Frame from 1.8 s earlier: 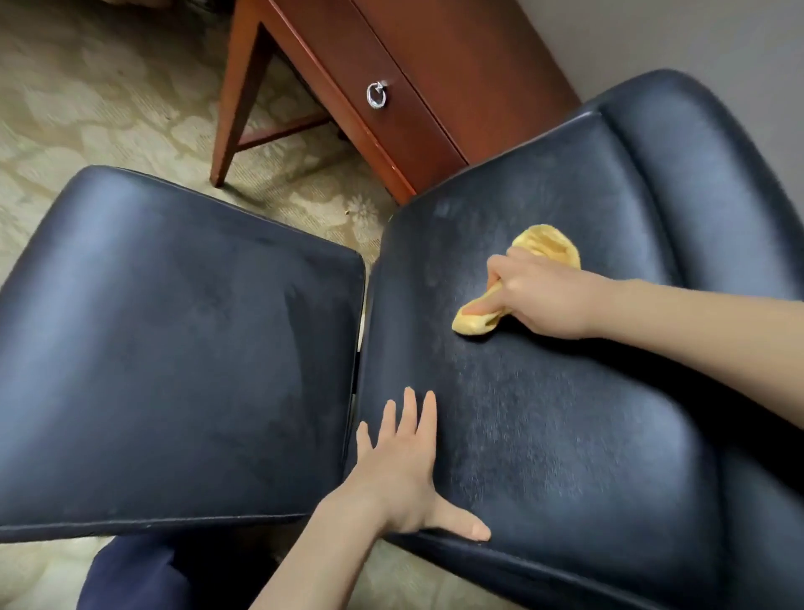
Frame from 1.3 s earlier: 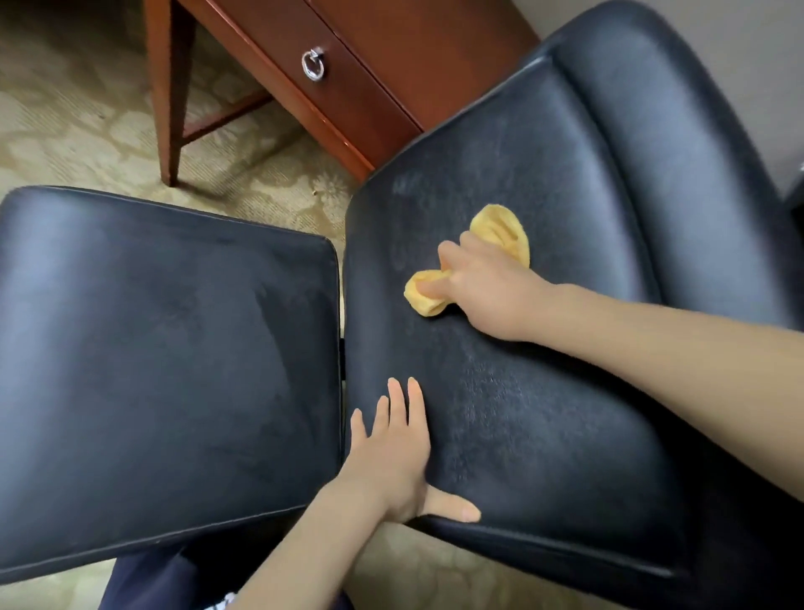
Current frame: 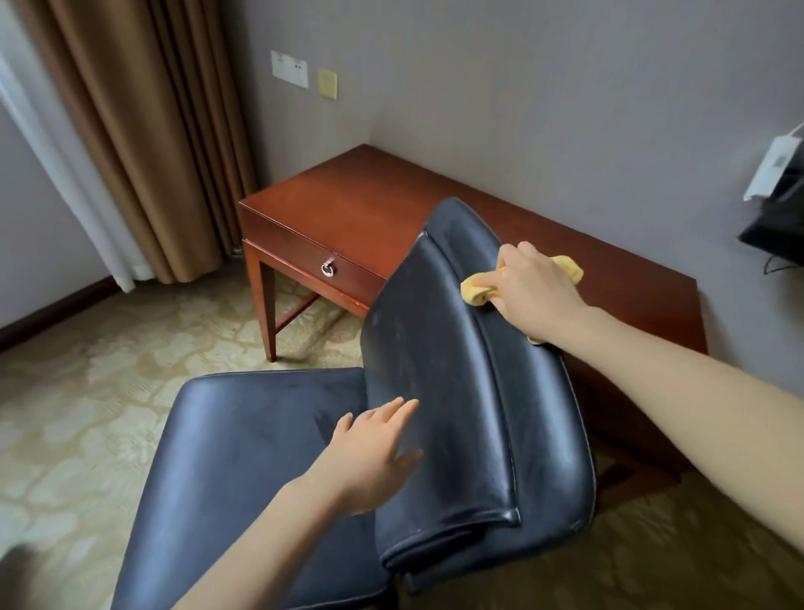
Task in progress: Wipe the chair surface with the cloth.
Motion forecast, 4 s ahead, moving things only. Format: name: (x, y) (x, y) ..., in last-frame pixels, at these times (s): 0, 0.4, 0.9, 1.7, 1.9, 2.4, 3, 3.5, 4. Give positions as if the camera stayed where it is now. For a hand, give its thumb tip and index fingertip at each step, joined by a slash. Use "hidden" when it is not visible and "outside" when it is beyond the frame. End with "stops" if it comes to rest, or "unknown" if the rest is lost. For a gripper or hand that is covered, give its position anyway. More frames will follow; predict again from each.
yellow cleaning cloth: (521, 279) (508, 300) (517, 405) (539, 402) (543, 374) (555, 419) outside outside outside
black leather swivel chair: (427, 421) (432, 421) (458, 463) (454, 549) (437, 574) outside outside outside outside
left hand: (419, 441)/(416, 388) (477, 435)/(462, 387) (620, 526)/(529, 427) outside/(529, 553) outside outside outside outside outside
right hand: (491, 281)/(487, 278) (489, 300)/(478, 294) (511, 416)/(490, 404) (533, 400)/(515, 366) (541, 370)/(527, 341) (562, 412)/(565, 386) outside outside outside

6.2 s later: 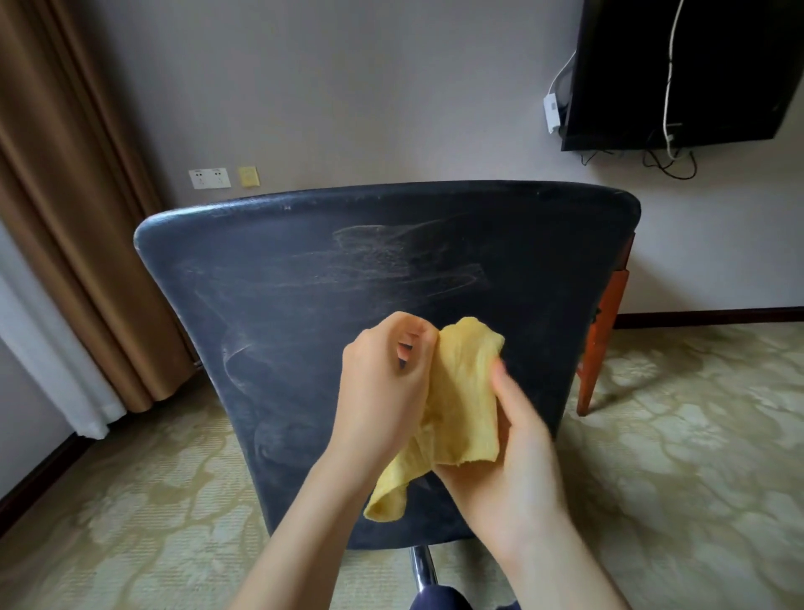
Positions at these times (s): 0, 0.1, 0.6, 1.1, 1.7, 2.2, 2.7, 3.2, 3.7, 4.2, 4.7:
yellow cleaning cloth: (450, 409) (443, 412) (513, 243) (383, 279) (658, 245) (578, 213) (434, 230) (491, 215) (454, 233) (411, 235) (532, 226)
black leather swivel chair: (389, 358) (389, 358) (384, 350) (383, 339) (377, 334) (370, 337) (380, 350) (398, 357) (359, 348) (386, 358) (405, 357)
left hand: (432, 328)/(449, 342) (437, 328)/(455, 341) (284, 202)/(294, 184) (265, 213)/(284, 196) (271, 211)/(282, 195) (282, 229)/(288, 192) (283, 243)/(289, 195) (189, 219)/(220, 205) (245, 225)/(304, 224) (208, 212)/(296, 223) (252, 219)/(321, 234)

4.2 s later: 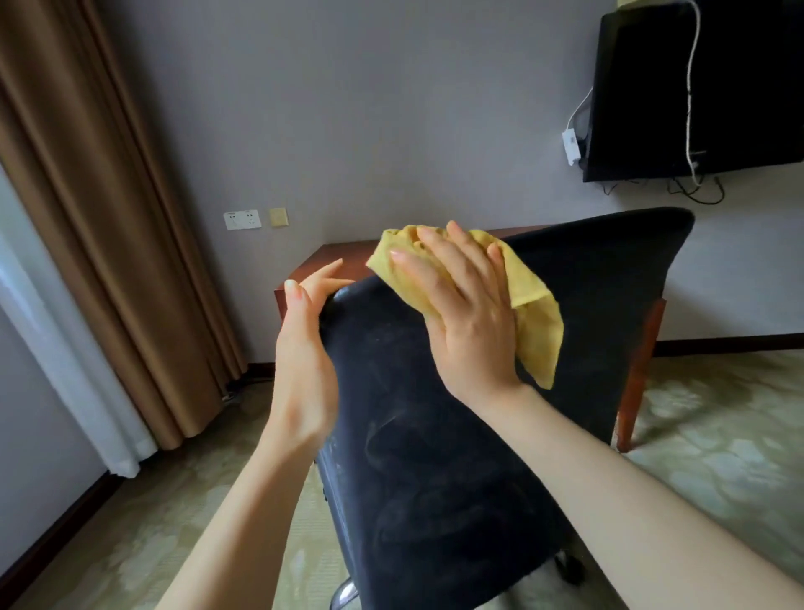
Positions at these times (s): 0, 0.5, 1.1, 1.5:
yellow cleaning cloth: (477, 287) (591, 271) (445, 366) (470, 340)
black leather swivel chair: (465, 415) (485, 414) (475, 417) (460, 416)
left hand: (293, 275)/(367, 279) (337, 282)/(390, 289) (308, 283)/(384, 297) (291, 280)/(373, 292)
right hand: (429, 279)/(406, 241) (617, 220)/(645, 191) (399, 377)/(371, 347) (431, 339)/(391, 336)

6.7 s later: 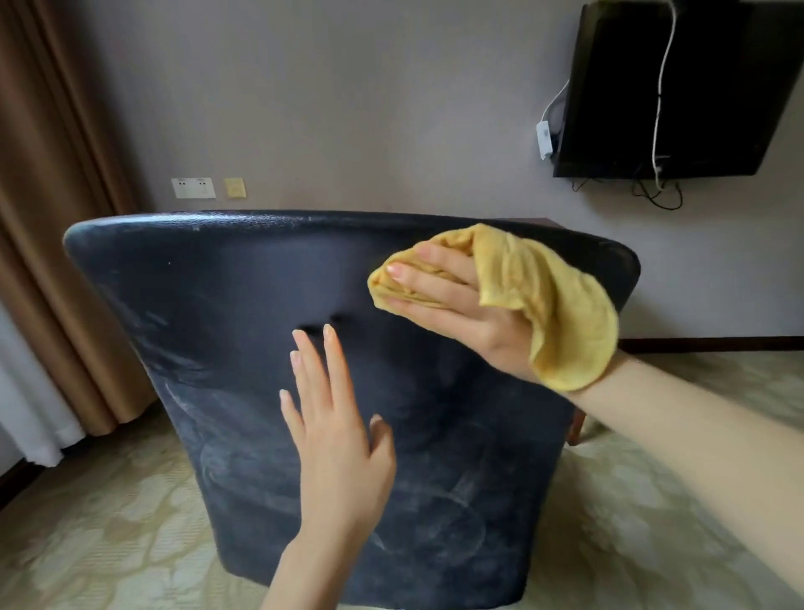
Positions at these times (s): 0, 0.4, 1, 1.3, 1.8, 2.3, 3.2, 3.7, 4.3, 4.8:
yellow cleaning cloth: hidden hidden (539, 459) (556, 453) (444, 488) (199, 319) (247, 469) (117, 336) (290, 478) (267, 333)
left hand: (373, 414)/(327, 327) (385, 437)/(346, 355) (474, 483)/(437, 421) (500, 482)/(483, 446) (428, 450)/(440, 448) (140, 483)/(129, 421) (185, 545)/(174, 470) (201, 524)/(199, 445) (204, 529)/(194, 444) (217, 521)/(197, 439)

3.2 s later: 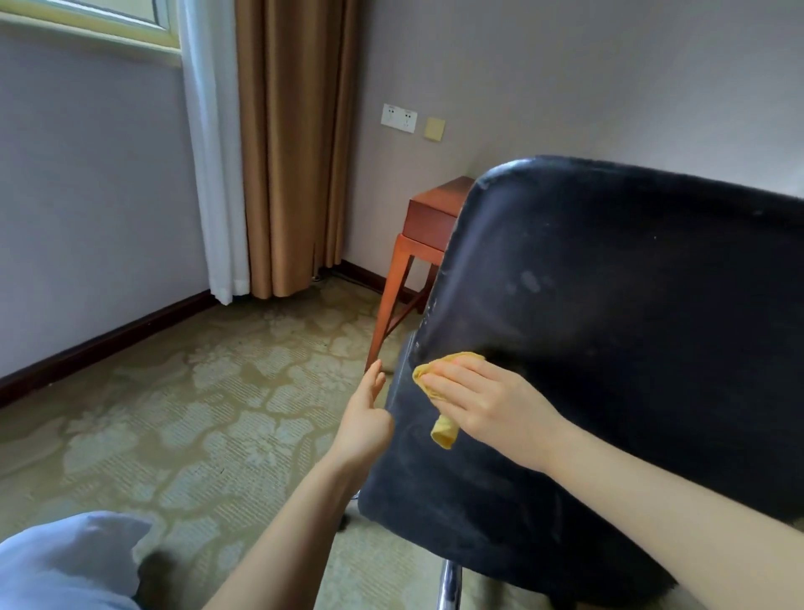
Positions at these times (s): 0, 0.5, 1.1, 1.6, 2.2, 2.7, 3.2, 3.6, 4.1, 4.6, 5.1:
yellow cleaning cloth: (446, 390) (466, 232) (469, 416) (580, 284) (442, 345) (550, 474) (492, 334) (464, 438) (603, 472) (489, 344) (509, 454)
left hand: (379, 424)/(381, 359) (399, 415)/(410, 350) (398, 420)/(405, 346) (408, 419)/(409, 344) (381, 410)/(392, 337) (403, 408)/(391, 334) (399, 422)/(394, 339) (394, 414)/(391, 337) (410, 424)/(411, 357) (412, 425)/(395, 350) (405, 420)/(391, 346)
right hand: (464, 420)/(432, 385) (499, 212)/(459, 192) (489, 429)/(457, 412) (579, 290)/(553, 271) (448, 361)/(424, 340) (557, 483)/(544, 481) (485, 340)/(471, 336) (459, 452)/(460, 447) (612, 480)/(584, 475) (480, 347)/(470, 350) (506, 462)/(489, 455)

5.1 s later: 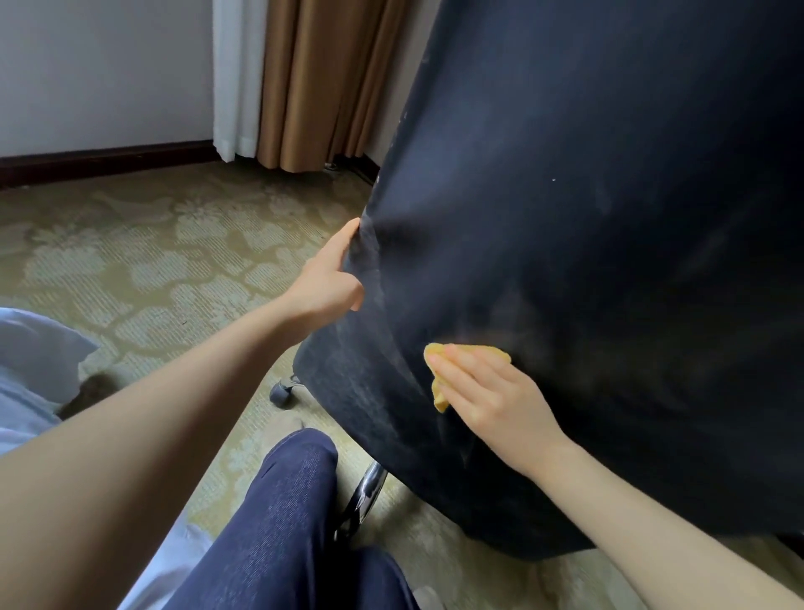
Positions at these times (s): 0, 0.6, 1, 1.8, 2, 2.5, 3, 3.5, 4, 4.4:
yellow cleaning cloth: (459, 367) (468, 234) (355, 256) (538, 390) (630, 282) (456, 343) (636, 414) (689, 301) (570, 468) outside
left hand: (353, 298)/(363, 212) (344, 311)/(366, 232) (312, 320)/(325, 253) (398, 335)/(375, 234) (431, 362)/(410, 253) (424, 349)/(402, 255) (506, 377)/(481, 269) (498, 364)/(475, 256) (465, 312)/(440, 220) (518, 377)/(522, 256)
right hand: (451, 374)/(436, 364) (469, 231)/(453, 232) (345, 283)/(338, 269) (541, 400)/(519, 395) (643, 286)/(607, 272) (444, 368)/(426, 336) (630, 427)/(607, 405) (658, 303)/(661, 263) (558, 478)/(539, 452) outside

